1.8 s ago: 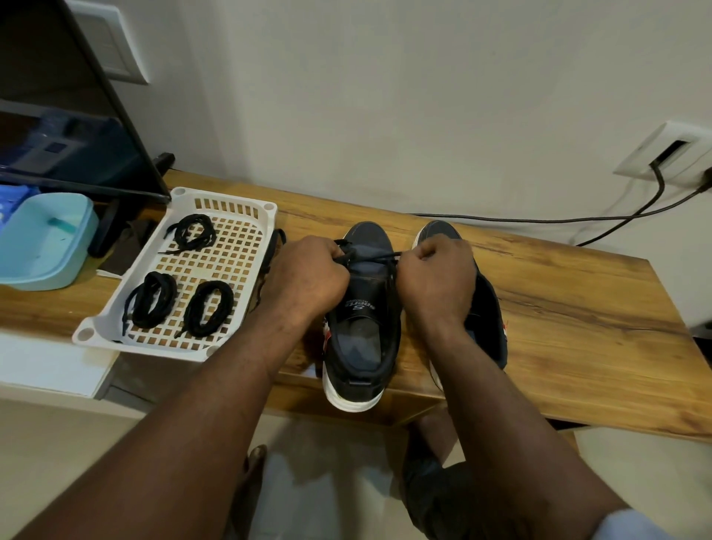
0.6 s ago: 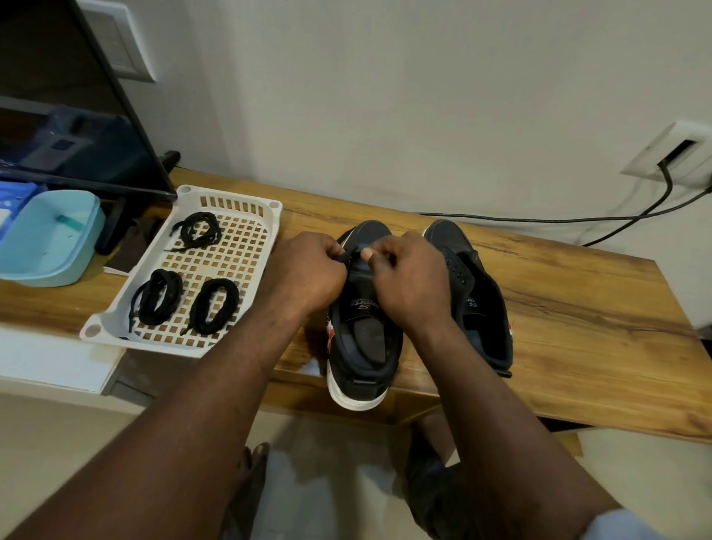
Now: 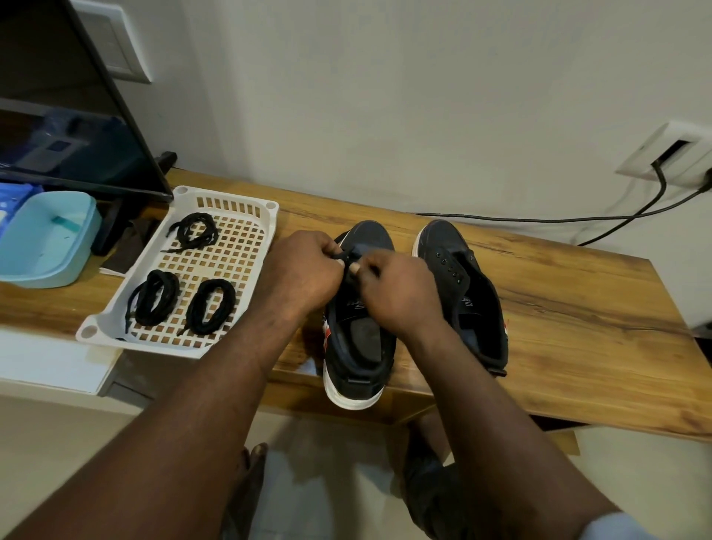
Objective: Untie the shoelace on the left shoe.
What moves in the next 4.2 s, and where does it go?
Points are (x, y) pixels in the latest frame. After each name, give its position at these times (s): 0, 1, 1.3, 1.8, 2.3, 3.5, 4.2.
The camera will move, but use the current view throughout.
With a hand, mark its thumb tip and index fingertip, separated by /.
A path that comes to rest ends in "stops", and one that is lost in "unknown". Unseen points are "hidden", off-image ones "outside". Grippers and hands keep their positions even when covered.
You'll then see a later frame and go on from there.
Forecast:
black shoelace: (352, 265) (432, 275) (396, 276) (406, 347) (408, 300) (402, 318) (399, 330)
left hand: (338, 260)/(346, 256) (335, 261)/(345, 257) (342, 260)/(361, 247) (400, 259)/(379, 276) (377, 268)/(373, 282) (343, 284)/(343, 262) (346, 290)/(342, 267)
right hand: (357, 265)/(357, 277) (445, 214)/(439, 214) (391, 280)/(399, 261) (394, 272)/(398, 282) (422, 248)/(420, 233) (404, 262)/(403, 265) (398, 278)/(399, 286)

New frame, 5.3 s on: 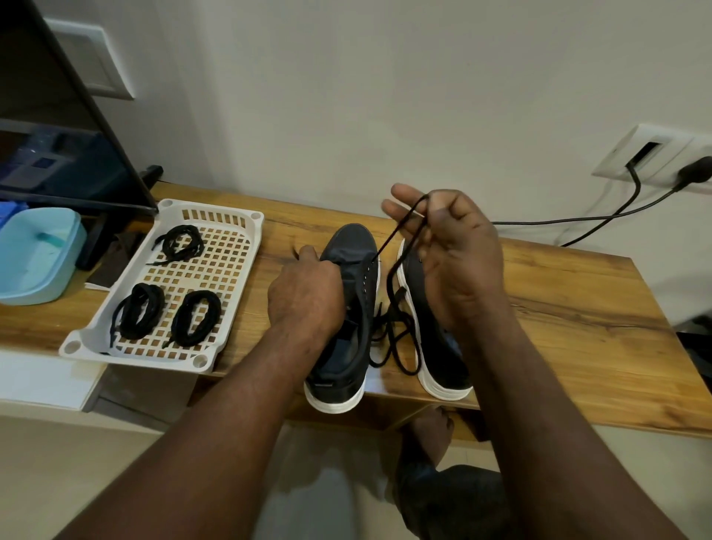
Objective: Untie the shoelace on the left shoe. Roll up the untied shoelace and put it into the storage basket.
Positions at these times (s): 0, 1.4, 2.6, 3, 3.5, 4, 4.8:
black shoelace: (394, 292) (394, 308) (406, 305) (432, 303) (398, 321) (397, 309) (413, 274)
black sneaker with white sole: (348, 320) (358, 339) stops
left hand: (327, 300)/(327, 277) (375, 237)/(377, 232) (383, 247)/(401, 254) (439, 301)/(441, 323) (397, 231)/(397, 242) (396, 242)/(405, 263) (401, 223)/(394, 240)
right hand: (431, 205)/(420, 214) (369, 273)/(372, 298) (427, 220)/(396, 221) (471, 204)/(443, 192) (410, 241)/(389, 271) (430, 210)/(411, 228) (453, 212)/(412, 220)

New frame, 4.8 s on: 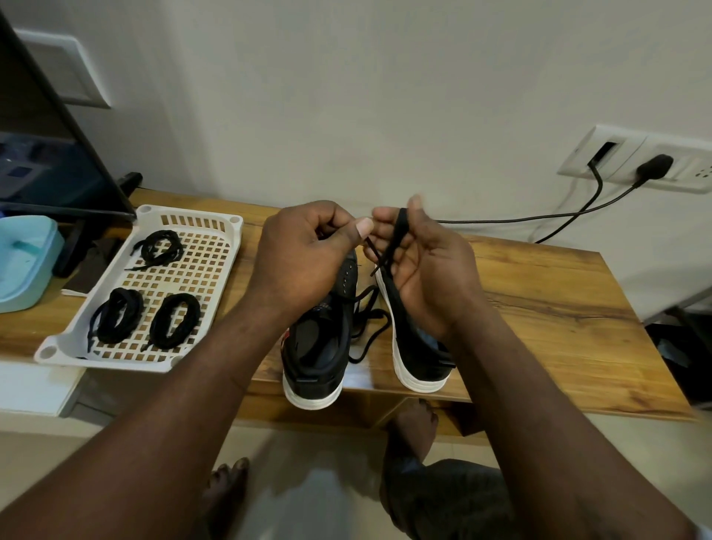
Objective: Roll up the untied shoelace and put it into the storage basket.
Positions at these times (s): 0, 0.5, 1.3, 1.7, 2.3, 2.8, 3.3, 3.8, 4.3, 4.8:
black shoelace: (380, 269) (412, 242) (398, 254) (409, 248) (414, 251) (357, 260) (409, 218) (372, 287) (377, 240) (421, 232)
left hand: (366, 220)/(361, 237) (376, 240)/(366, 255) (373, 257)/(374, 269) (370, 262)/(374, 270) (391, 290)/(387, 305) (331, 212)/(335, 230) (388, 273)/(390, 293) (360, 230)/(355, 239) (360, 229)/(366, 249) (389, 255)/(389, 278)
right hand: (416, 209)/(378, 218) (438, 235)/(424, 217) (417, 214)/(394, 211) (430, 211)/(409, 200) (409, 230)/(393, 229) (366, 215)/(334, 263) (463, 172)/(386, 182) (361, 235)/(349, 279) (397, 201)/(367, 234) (434, 181)/(389, 215)

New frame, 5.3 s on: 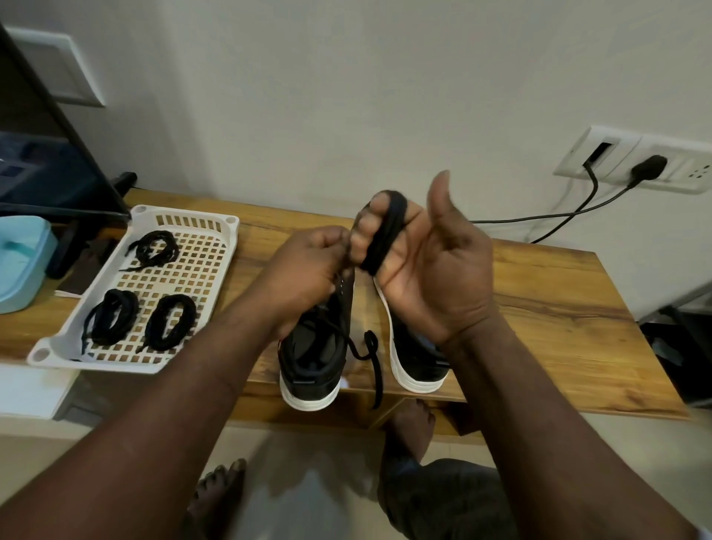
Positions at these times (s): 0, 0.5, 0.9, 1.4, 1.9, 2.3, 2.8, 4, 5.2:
black shoelace: (384, 232) (372, 263) (380, 232) (371, 269) (406, 220) (403, 225) (387, 224) (312, 227) (197, 239)
left hand: (356, 240)/(363, 262) (360, 221)/(356, 248) (359, 243)/(365, 267) (334, 211)/(337, 240) (362, 242)/(375, 261) (377, 248)/(371, 268) (391, 260)/(376, 256) (296, 234)/(289, 225) (181, 233)/(166, 235)
right hand: (431, 177)/(364, 210) (393, 202)/(341, 271) (478, 169)/(364, 197) (362, 229)/(346, 279) (464, 170)/(392, 185) (467, 178)/(379, 190) (451, 184)/(361, 200) (328, 201)/(293, 223) (229, 218)/(238, 209)

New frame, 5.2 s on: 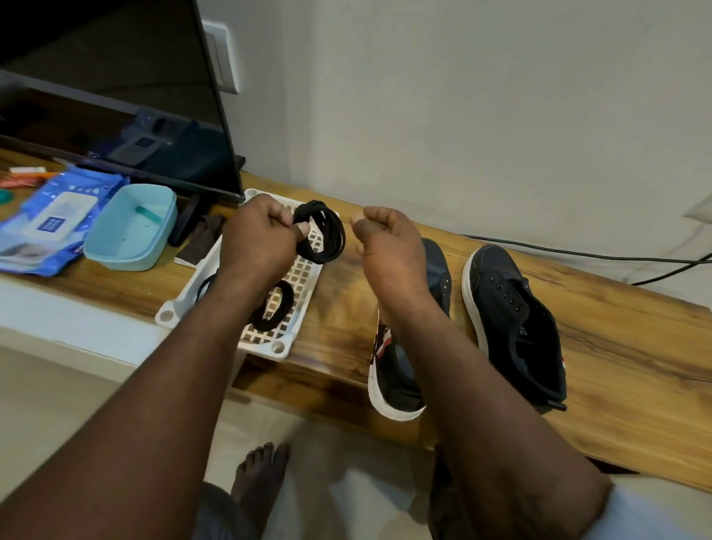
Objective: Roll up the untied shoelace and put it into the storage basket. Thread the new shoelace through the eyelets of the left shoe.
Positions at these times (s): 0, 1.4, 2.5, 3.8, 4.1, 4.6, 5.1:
black shoelace: (319, 232) (293, 243) (301, 243) stops
black shoelace: (271, 305) (271, 305) (440, 323) (478, 330) (472, 347) (452, 340) (442, 349)
black sneaker with white sole: (403, 340) (403, 340) (403, 340) (430, 334) (432, 332) (437, 331) (447, 339)
left hand: (303, 223)/(291, 224) (281, 253)/(272, 244) (421, 288)/(419, 294) (432, 304)/(441, 282) (423, 337)/(437, 293) (425, 307)/(436, 298) (431, 286)/(439, 295)
right hand: (356, 217)/(361, 209) (298, 230)/(306, 231) (487, 294)/(484, 296) (523, 276)/(506, 272) (485, 280)/(490, 295) (469, 294)/(470, 294) (484, 303)/(472, 303)

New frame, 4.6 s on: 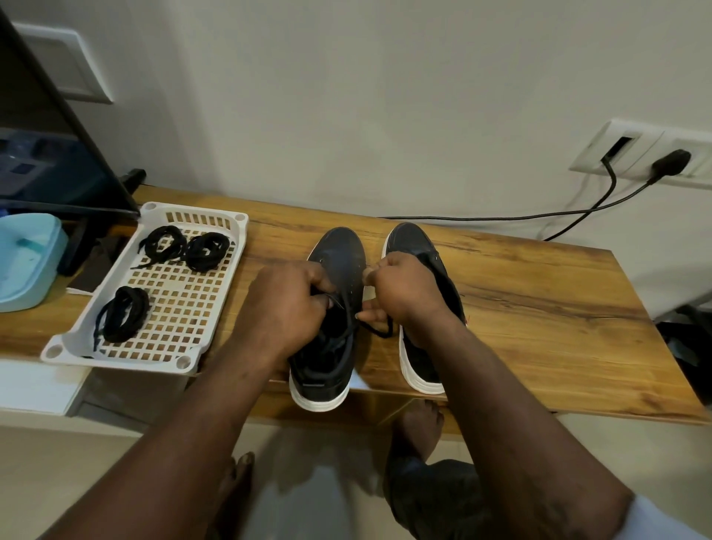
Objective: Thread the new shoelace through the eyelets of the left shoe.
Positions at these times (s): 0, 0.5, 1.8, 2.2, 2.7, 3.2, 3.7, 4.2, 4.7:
black shoelace: (362, 323) (358, 332) (344, 342) (341, 339) (333, 336) (356, 326) (388, 272) (386, 352) (359, 419)
black sneaker with white sole: (332, 317) (333, 324) (327, 321) (318, 316) (305, 314) (305, 314) (305, 314) (310, 323) (316, 323)
left hand: (329, 295)/(338, 284) (329, 274)/(338, 282) (351, 274)/(357, 277) (329, 264)/(338, 263) (329, 300)/(335, 295) (340, 356)/(322, 355) (345, 283)/(363, 284) (370, 300)/(370, 289) (365, 300)/(355, 283)
right hand: (371, 275)/(370, 275) (390, 281)/(378, 283) (367, 269)/(369, 275) (365, 262)/(363, 251) (357, 261)/(350, 265) (360, 261)/(351, 264) (369, 278)/(366, 273) (359, 265)/(352, 268) (344, 241)/(338, 247)

